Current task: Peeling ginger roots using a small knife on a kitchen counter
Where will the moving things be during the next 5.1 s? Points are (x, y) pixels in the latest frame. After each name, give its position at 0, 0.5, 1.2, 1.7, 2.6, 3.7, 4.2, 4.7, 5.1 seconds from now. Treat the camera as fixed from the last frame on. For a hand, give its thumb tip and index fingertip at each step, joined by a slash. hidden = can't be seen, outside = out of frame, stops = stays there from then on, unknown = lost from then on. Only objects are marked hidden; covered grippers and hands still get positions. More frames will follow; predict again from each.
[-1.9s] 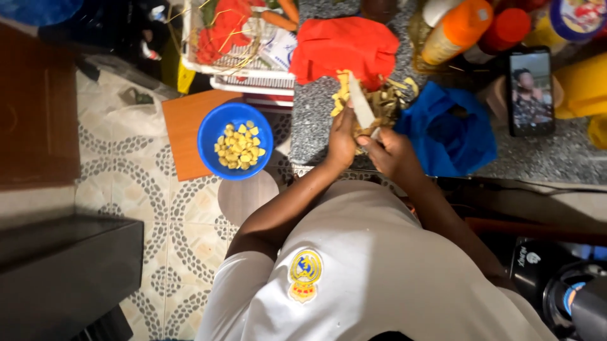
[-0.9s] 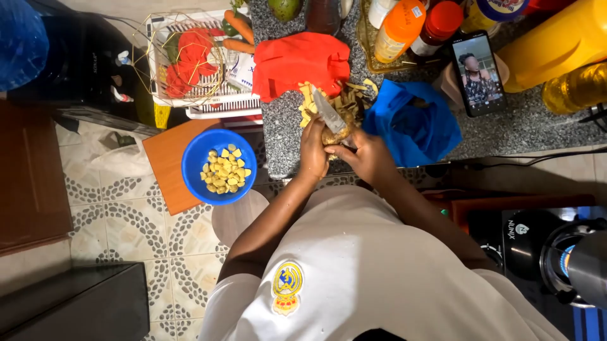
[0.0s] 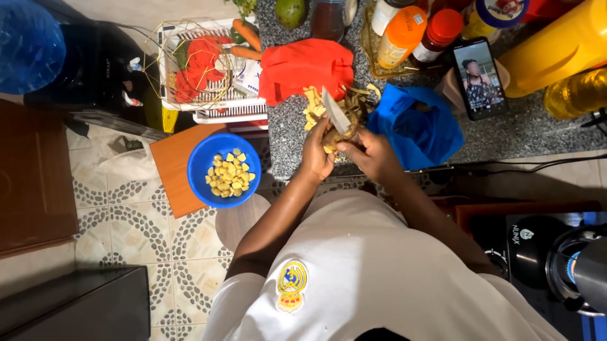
kitchen knife: (340, 121) (331, 129) (344, 122) (341, 125) (313, 142) (317, 138) (323, 128) (329, 136) (348, 118)
small brown root with yellow flesh: (336, 137) (328, 143) (326, 135) (329, 140) (322, 139) (318, 146) (319, 143) (335, 127) (338, 136)
left hand: (327, 117)/(337, 115) (315, 115)/(328, 124) (312, 114)/(326, 121) (312, 115)/(329, 125) (327, 151)/(323, 130) (325, 148)/(307, 131) (295, 120)/(311, 130) (311, 117)/(326, 126) (309, 119)/(332, 124)
right hand: (336, 142)/(341, 140) (323, 151)/(333, 154) (355, 122)/(349, 153) (328, 148)/(330, 138) (320, 158)/(331, 150) (320, 149)/(331, 163) (314, 153)/(328, 146) (338, 141)/(354, 154) (340, 149)/(349, 131)

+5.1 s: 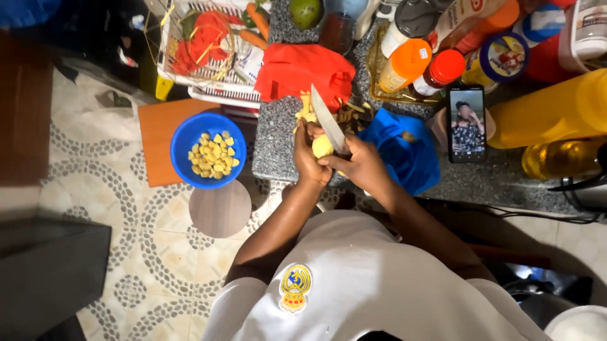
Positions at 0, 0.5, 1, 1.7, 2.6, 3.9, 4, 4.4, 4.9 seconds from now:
kitchen knife: (334, 133) (293, 130) (343, 116) (340, 118) (330, 116) (314, 130) (333, 122) (339, 120) (320, 123)
small brown root with yellow flesh: (322, 146) (295, 139) (317, 140) (325, 131) (320, 133) (318, 126) (318, 125) (321, 130) (311, 132)
left hand: (298, 123)/(319, 133) (278, 113)/(296, 117) (316, 115)/(328, 121) (319, 106)/(326, 116) (317, 112)/(331, 111) (304, 105)/(317, 112) (310, 97)/(324, 108) (313, 105)/(330, 118) (300, 106)/(318, 113)
right hand: (320, 160)/(333, 145) (292, 149)/(309, 155) (339, 128)/(327, 153) (318, 141)/(341, 144) (326, 133)/(333, 155) (323, 140)/(314, 160) (326, 140)/(320, 154) (314, 142)/(332, 129) (309, 138)/(317, 142)

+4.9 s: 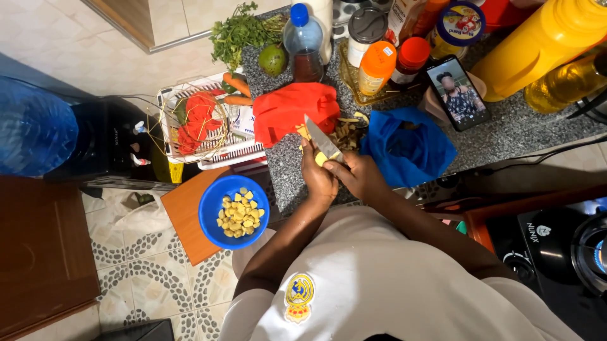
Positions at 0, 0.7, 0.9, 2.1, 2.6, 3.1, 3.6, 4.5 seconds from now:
kitchen knife: (327, 147) (352, 128) (352, 127) (353, 126) (346, 131) (334, 138) (331, 144) (336, 145)
small brown root with yellow flesh: (322, 157) (339, 141) (341, 141) (344, 144) (340, 140) (332, 157) stops
left hand: (304, 140)/(322, 139) (323, 139)/(335, 129) (325, 139)/(338, 129) (329, 142)/(341, 131) (332, 145)/(333, 133) (314, 135)/(332, 135) (314, 142)/(328, 139) (310, 142)/(325, 149)
right hand: (323, 163)/(331, 165) (337, 159)/(363, 155) (337, 161)/(364, 155) (342, 161)/(362, 157) (345, 149)/(358, 160) (344, 150)/(352, 171) (336, 167)/(336, 163) (327, 179)/(340, 168)

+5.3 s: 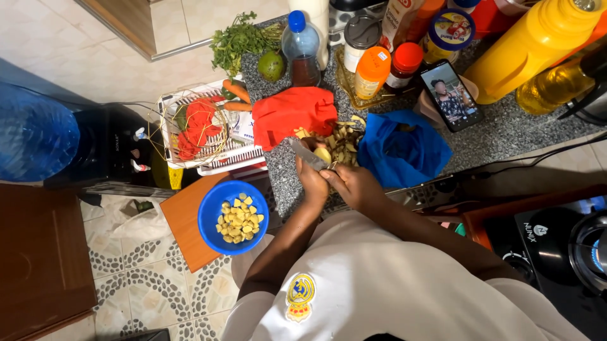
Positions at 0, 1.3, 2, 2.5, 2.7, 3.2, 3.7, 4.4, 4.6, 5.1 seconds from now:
kitchen knife: (314, 160) (318, 151) (327, 137) (317, 143) (305, 146) (343, 127) (478, 70) (417, 112) (424, 137) (430, 143)
small brown root with yellow flesh: (322, 155) (320, 158) (318, 149) (314, 154) (321, 154) (282, 164) (229, 226) hidden hidden hidden
left hand: (303, 145)/(315, 141) (309, 140)/(317, 140) (296, 135)/(325, 134) (289, 141)/(317, 143) (289, 136)/(318, 138) (277, 161)/(277, 152) (218, 223)/(226, 219) (406, 155)/(411, 148) (406, 139)/(407, 132) (417, 140)/(408, 119)
right hand: (326, 175)/(333, 178) (320, 164)/(340, 172) (328, 150)/(332, 163) (327, 164)/(332, 170) (325, 173)/(330, 167) (348, 159)/(355, 158) (475, 91)/(480, 100) (418, 130)/(420, 136) (423, 155)/(423, 154) (437, 156)/(424, 167)

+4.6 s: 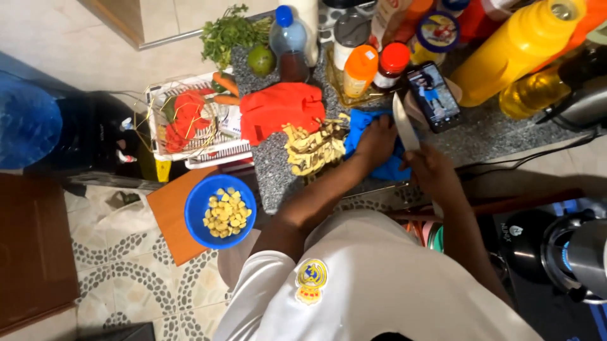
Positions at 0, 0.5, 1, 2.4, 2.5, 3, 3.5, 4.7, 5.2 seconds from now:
kitchen knife: (408, 135) (414, 141) (381, 121) (310, 153) (311, 150) (328, 139) (317, 150) (310, 155) (319, 140)
small brown root with yellow flesh: hidden hidden (352, 140) (320, 154) (323, 154) (328, 158) (328, 157) (323, 153) (316, 156)
left hand: (393, 137)/(394, 131) (403, 138)/(395, 118) (342, 116)/(360, 125) (301, 151)/(304, 138) (304, 150)/(306, 136) (317, 145)/(321, 135) (305, 153)/(317, 144) (283, 151)/(301, 144) (296, 134)/(313, 137)
right hand: (406, 153)/(407, 152) (420, 154)/(407, 165) (380, 139)/(379, 150) (319, 170)/(331, 169) (320, 165)/(331, 168) (323, 156)/(333, 156) (320, 171)/(332, 169) (322, 174)/(331, 165) (334, 150)/(341, 168)

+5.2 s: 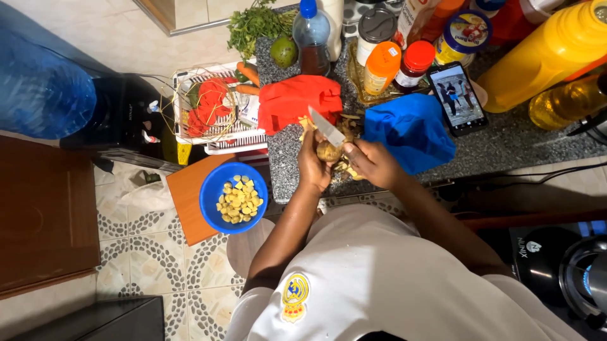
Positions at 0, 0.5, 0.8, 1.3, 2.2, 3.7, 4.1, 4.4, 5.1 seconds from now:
kitchen knife: (332, 134) (330, 132) (324, 135) (319, 142) (336, 138) (323, 149) (321, 151) (331, 129) (307, 154)
left hand: (311, 127)/(327, 131) (317, 133)/(323, 130) (309, 134)/(318, 130) (309, 137)/(314, 124) (309, 134)/(326, 141) (310, 136)/(326, 134) (334, 140)/(325, 134) (300, 131)/(322, 132) (296, 142)/(309, 137)
right hand: (346, 146)/(352, 164) (335, 153)/(338, 162) (325, 159)/(340, 158) (326, 156)/(338, 168) (335, 158)/(335, 161) (330, 165)/(333, 160) (332, 156)/(339, 175) (322, 150)/(333, 154) (319, 164)/(328, 173)

